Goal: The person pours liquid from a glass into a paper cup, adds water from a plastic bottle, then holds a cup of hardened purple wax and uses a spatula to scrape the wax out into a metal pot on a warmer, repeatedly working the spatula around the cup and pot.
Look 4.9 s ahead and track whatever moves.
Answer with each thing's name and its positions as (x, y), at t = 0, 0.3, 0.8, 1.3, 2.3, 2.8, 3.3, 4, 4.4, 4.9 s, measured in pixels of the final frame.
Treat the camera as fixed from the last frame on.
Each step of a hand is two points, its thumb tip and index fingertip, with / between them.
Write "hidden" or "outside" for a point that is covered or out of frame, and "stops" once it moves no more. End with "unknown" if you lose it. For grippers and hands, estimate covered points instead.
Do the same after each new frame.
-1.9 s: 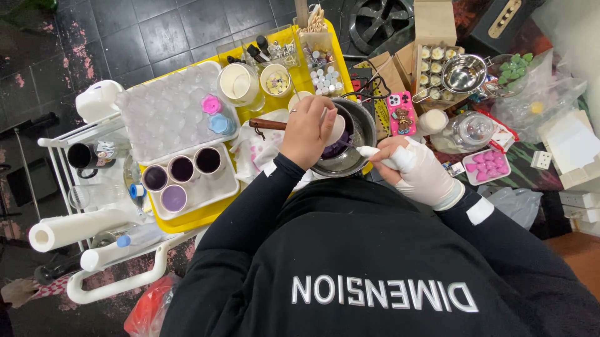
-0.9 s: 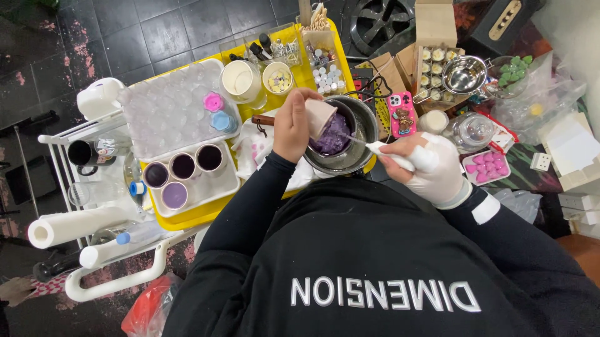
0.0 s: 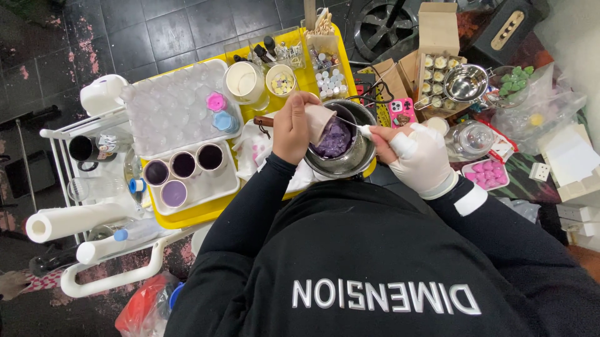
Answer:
white-handled metal spatula: (369, 132) (372, 132) (374, 134) (380, 149) (383, 120) (392, 116) (390, 115) (372, 131) (376, 138) (375, 141)
left hand: (298, 97)/(314, 103) (303, 100)/(321, 108) (310, 100)/(325, 107) (309, 96)/(320, 103) (291, 106)/(309, 106) (292, 104)/(308, 105) (292, 105)/(309, 106) (298, 97)/(316, 102) (293, 101)/(313, 106) (298, 100)/(318, 103)
right hand: (372, 139)/(374, 132) (376, 134)/(378, 129) (384, 130)/(377, 129) (387, 163)/(381, 152) (400, 119)/(398, 112) (417, 113)/(414, 107) (413, 115)/(411, 108) (378, 148)/(379, 135) (385, 146)/(385, 135) (391, 140)/(382, 138)

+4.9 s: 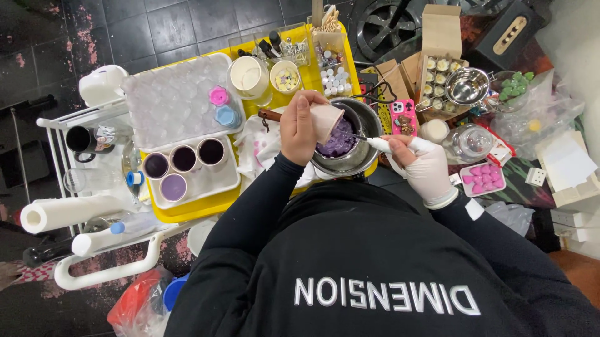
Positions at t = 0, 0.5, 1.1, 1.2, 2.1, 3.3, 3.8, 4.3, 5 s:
paper cup: (324, 121) (326, 119) (316, 121) (315, 120) (316, 117) (304, 118) (307, 117) (315, 117) (321, 122)
white-handled metal spatula: (377, 142) (387, 152) (383, 162) (385, 163) (407, 156) (386, 121) (391, 118) (386, 135) (380, 139)
left hand: (302, 98)/(322, 101) (308, 98)/(320, 97) (296, 100)/(310, 101) (295, 99)/(310, 101) (296, 94)/(311, 97) (278, 99)/(297, 99) (283, 96)/(300, 98) (292, 93)/(307, 95) (303, 98)/(317, 103)
right hand: (393, 142)/(384, 139) (397, 162)/(398, 155) (392, 172)/(391, 163) (395, 173)/(392, 163) (420, 165)/(419, 158) (407, 115)/(401, 113) (414, 112)/(410, 110) (396, 149)/(399, 133) (392, 144)/(391, 135)

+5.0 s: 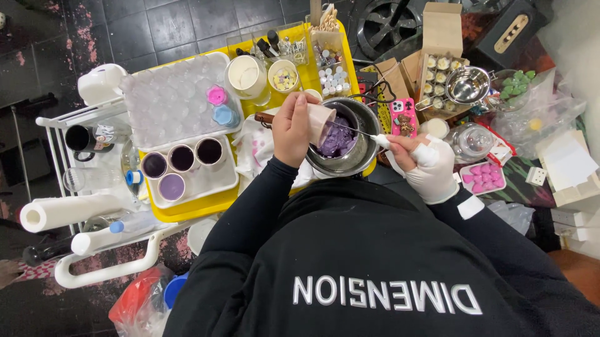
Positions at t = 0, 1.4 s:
right hand: (391, 145)/(389, 135) (393, 155)/(394, 147)

